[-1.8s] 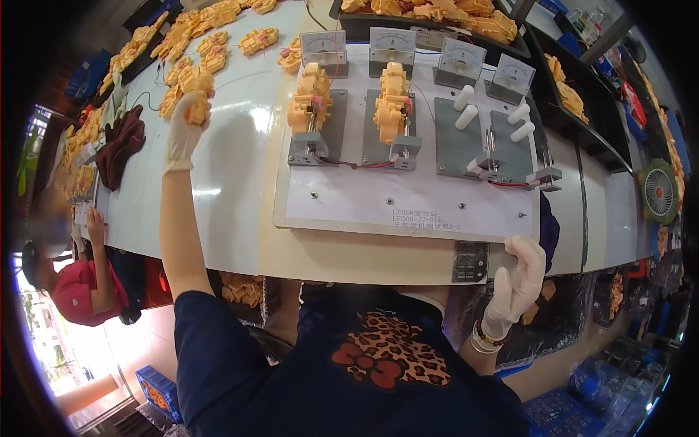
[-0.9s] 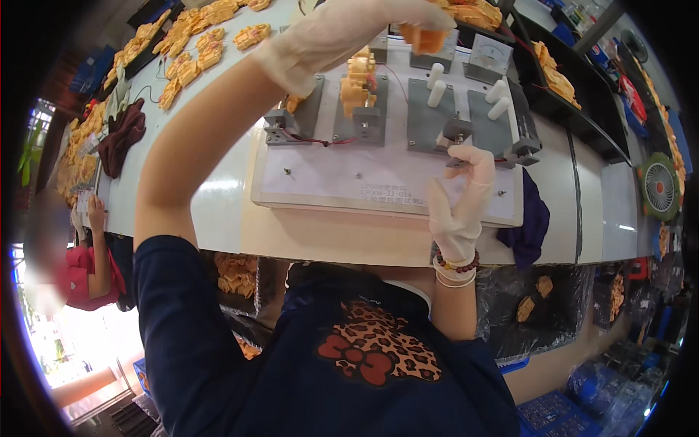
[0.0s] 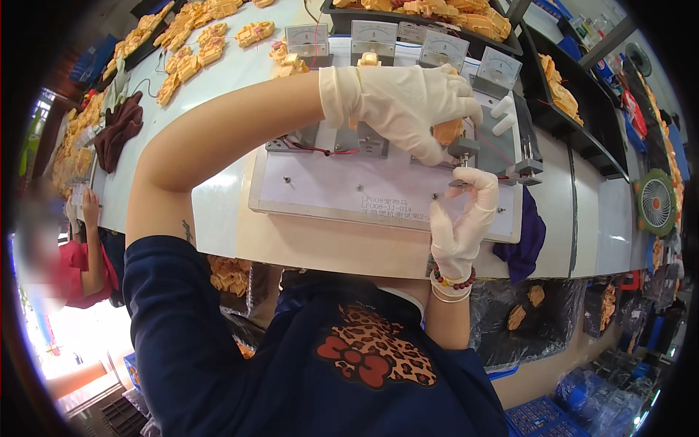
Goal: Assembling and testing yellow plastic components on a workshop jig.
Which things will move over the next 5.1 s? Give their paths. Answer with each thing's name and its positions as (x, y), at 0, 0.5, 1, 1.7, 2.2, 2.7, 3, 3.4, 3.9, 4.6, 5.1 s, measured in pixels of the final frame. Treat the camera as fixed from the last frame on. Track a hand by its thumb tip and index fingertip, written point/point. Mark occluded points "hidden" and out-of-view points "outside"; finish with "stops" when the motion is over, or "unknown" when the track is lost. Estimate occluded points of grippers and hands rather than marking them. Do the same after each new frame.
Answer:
yellow plastic gearbox: (448, 122) (447, 108) stops
yellow plastic gearbox: (278, 50) (278, 50) (227, 80) (187, 207) (195, 211) (193, 216) (193, 216) (197, 214) (206, 213) (226, 207) (227, 206)
left hand: (437, 141)/(476, 115) (274, 37)/(276, 16) (248, 81)/(237, 75) (181, 204)/(214, 174) (194, 200)/(221, 181) (190, 204)/(218, 182) (193, 203)/(218, 183) (200, 197)/(220, 179) (208, 193)/(232, 179) (226, 189)/(256, 178) (225, 188)/(254, 175)
right hand: (436, 208)/(457, 171) (515, 267)/(547, 234) (522, 191)/(537, 178) (536, 195)/(537, 187) (533, 196)/(531, 199) (530, 193)/(530, 195) (524, 192)/(531, 191) (523, 193)/(532, 192) (530, 199)/(536, 191) (520, 193)/(529, 191) (521, 195)/(530, 190)

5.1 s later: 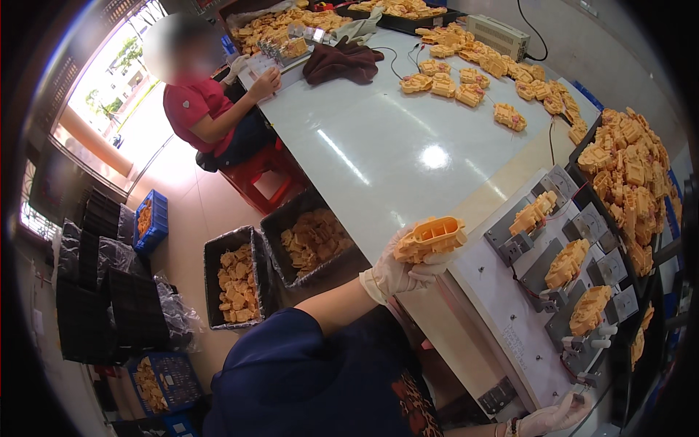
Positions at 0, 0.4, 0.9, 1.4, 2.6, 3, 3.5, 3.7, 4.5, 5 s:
yellow plastic gearbox: (429, 239) (430, 238) (432, 238) (436, 238) (444, 231) (443, 237) (442, 236) (442, 239) (436, 244) (435, 243)
left hand: (423, 217)/(457, 236) (422, 215)/(455, 236) (427, 218)/(459, 235) (429, 217)/(459, 232) (438, 214)/(463, 230) (439, 217)/(468, 234) (437, 218)/(464, 231) stops
right hand: (578, 390)/(582, 391) (579, 390)/(581, 391) (579, 389)/(582, 390) (576, 391)/(586, 385) (576, 385)/(589, 375) (575, 385)/(589, 377) (577, 387)/(591, 380) (575, 391)/(588, 384) (585, 386)/(595, 382) (574, 393)/(587, 388)

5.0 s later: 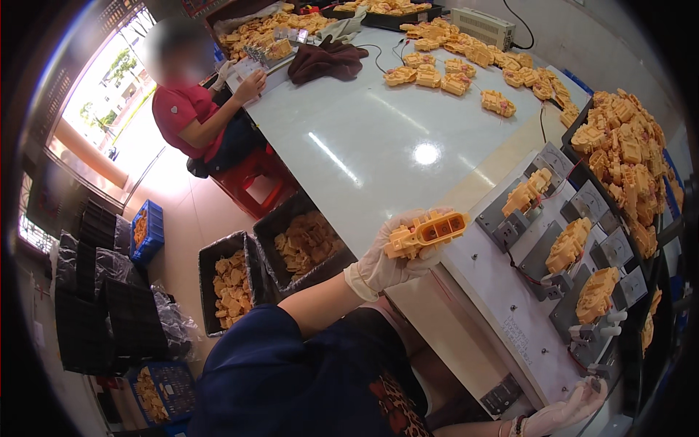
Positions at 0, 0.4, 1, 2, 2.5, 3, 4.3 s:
yellow plastic gearbox: (426, 234) (426, 233) (638, 301) (616, 334) stops
left hand: (421, 207)/(453, 217) (418, 210)/(451, 221) (647, 314)/(649, 294) (601, 318)/(624, 298) (459, 251)/(471, 244) (467, 246)/(461, 249) (503, 306)/(505, 303)
right hand: (586, 387)/(598, 381) (578, 394)/(600, 385) (565, 389)/(589, 383) (579, 402)/(610, 392) (608, 364)/(624, 344) (559, 389)/(565, 388) (544, 353)/(552, 353)

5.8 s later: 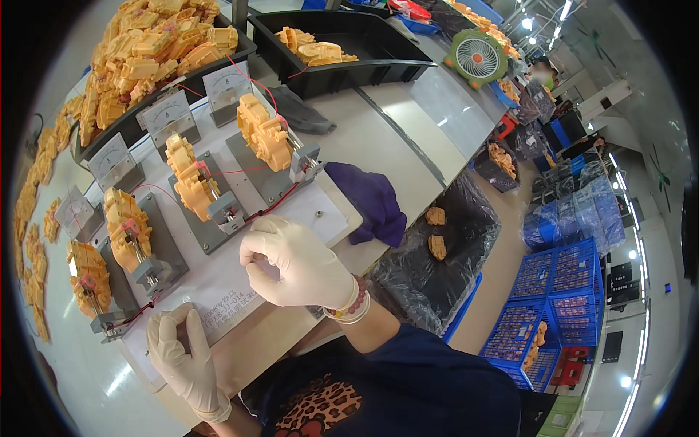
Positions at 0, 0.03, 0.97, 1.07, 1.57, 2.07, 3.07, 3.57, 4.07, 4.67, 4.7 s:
left hand: (189, 314)/(188, 313) (189, 315)/(188, 314) (216, 302)/(207, 305) (211, 304)/(204, 309) (210, 297)/(202, 304) (216, 297)/(205, 302) (210, 303)/(203, 305) (208, 306)/(201, 307) stops
right hand: (254, 267)/(254, 262) (254, 267)/(254, 263) (287, 242)/(279, 242) (284, 242)/(276, 240) (282, 231)/(277, 230) (282, 232)/(279, 230) (270, 242)/(265, 240) (269, 253)/(263, 249) stops

